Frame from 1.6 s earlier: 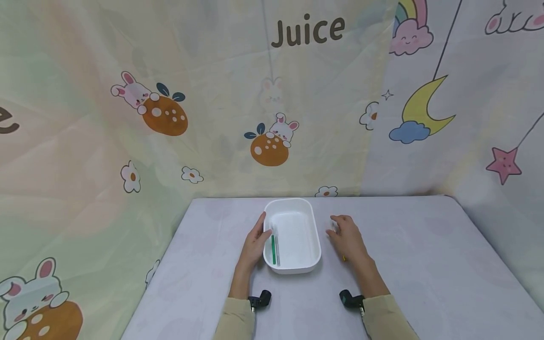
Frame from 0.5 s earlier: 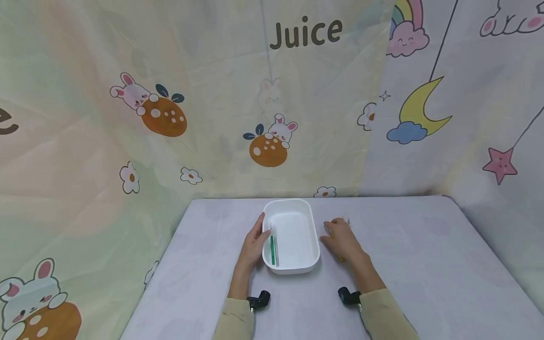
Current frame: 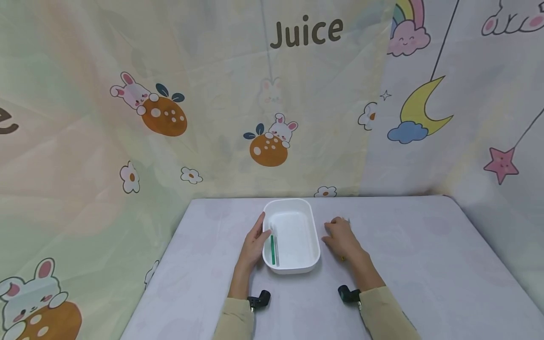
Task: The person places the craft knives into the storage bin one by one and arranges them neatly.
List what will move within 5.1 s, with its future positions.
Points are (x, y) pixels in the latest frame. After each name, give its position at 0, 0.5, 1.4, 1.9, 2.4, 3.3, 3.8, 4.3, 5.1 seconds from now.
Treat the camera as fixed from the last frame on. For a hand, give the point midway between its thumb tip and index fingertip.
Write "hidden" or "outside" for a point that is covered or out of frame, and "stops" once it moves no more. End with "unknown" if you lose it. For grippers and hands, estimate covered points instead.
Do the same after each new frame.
yellow craft knife: hidden (334, 245) (331, 242) (330, 240) (330, 237) (330, 230) (328, 227) (321, 228) (310, 231)
right hand: (326, 232) (329, 231) (330, 227) (330, 225) (331, 223) (332, 215) (331, 211) (324, 212) (311, 215)

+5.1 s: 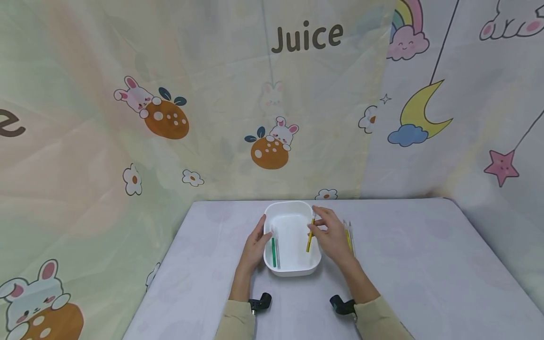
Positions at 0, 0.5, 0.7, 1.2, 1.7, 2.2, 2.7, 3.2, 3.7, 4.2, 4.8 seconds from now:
yellow craft knife: (311, 233) (305, 234) (304, 234) (300, 234) (293, 235) (289, 235) (287, 237) (286, 242) (285, 249) stops
right hand: (312, 217) (306, 218) (304, 218) (299, 219) (292, 219) (287, 221) (286, 224) (285, 229) (282, 239) stops

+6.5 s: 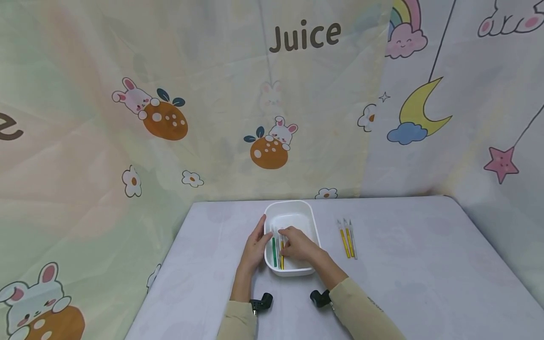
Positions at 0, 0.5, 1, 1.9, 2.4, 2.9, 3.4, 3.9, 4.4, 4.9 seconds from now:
right hand: (280, 244) (280, 244) (283, 229) (299, 217) (314, 215) (323, 215) (328, 216) (332, 215) (337, 215) (340, 215)

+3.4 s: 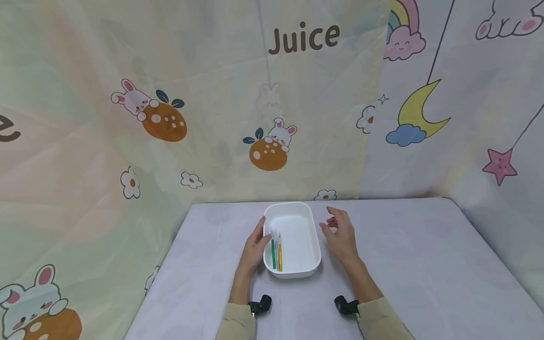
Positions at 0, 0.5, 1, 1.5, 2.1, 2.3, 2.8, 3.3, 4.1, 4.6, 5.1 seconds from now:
right hand: (327, 217) (331, 217) (336, 216) (339, 217) (343, 218) (343, 221) (338, 224) (337, 225) (336, 229) (332, 232) (330, 234)

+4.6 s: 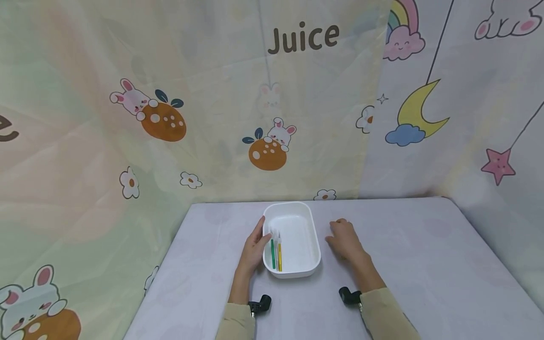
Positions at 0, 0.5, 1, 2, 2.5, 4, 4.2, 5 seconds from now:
right hand: (331, 232) (330, 233) (330, 232) (330, 231) (331, 232) (332, 226) (331, 224) (329, 221)

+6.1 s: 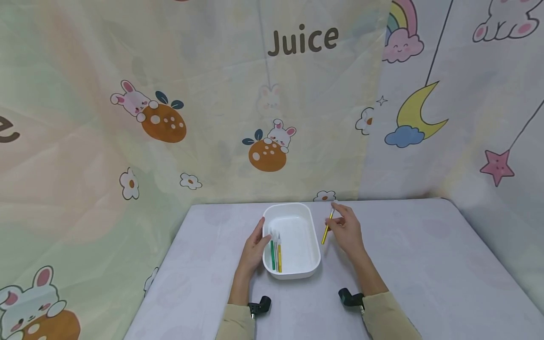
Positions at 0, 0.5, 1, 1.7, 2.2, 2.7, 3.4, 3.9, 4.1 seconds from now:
yellow craft knife: (327, 227) (321, 226) (311, 231) (299, 233) (294, 235) (290, 236) (287, 239) stops
right hand: (331, 212) (323, 211) (312, 215) (298, 219) (294, 220) (288, 221) (287, 226) (285, 229) (284, 230)

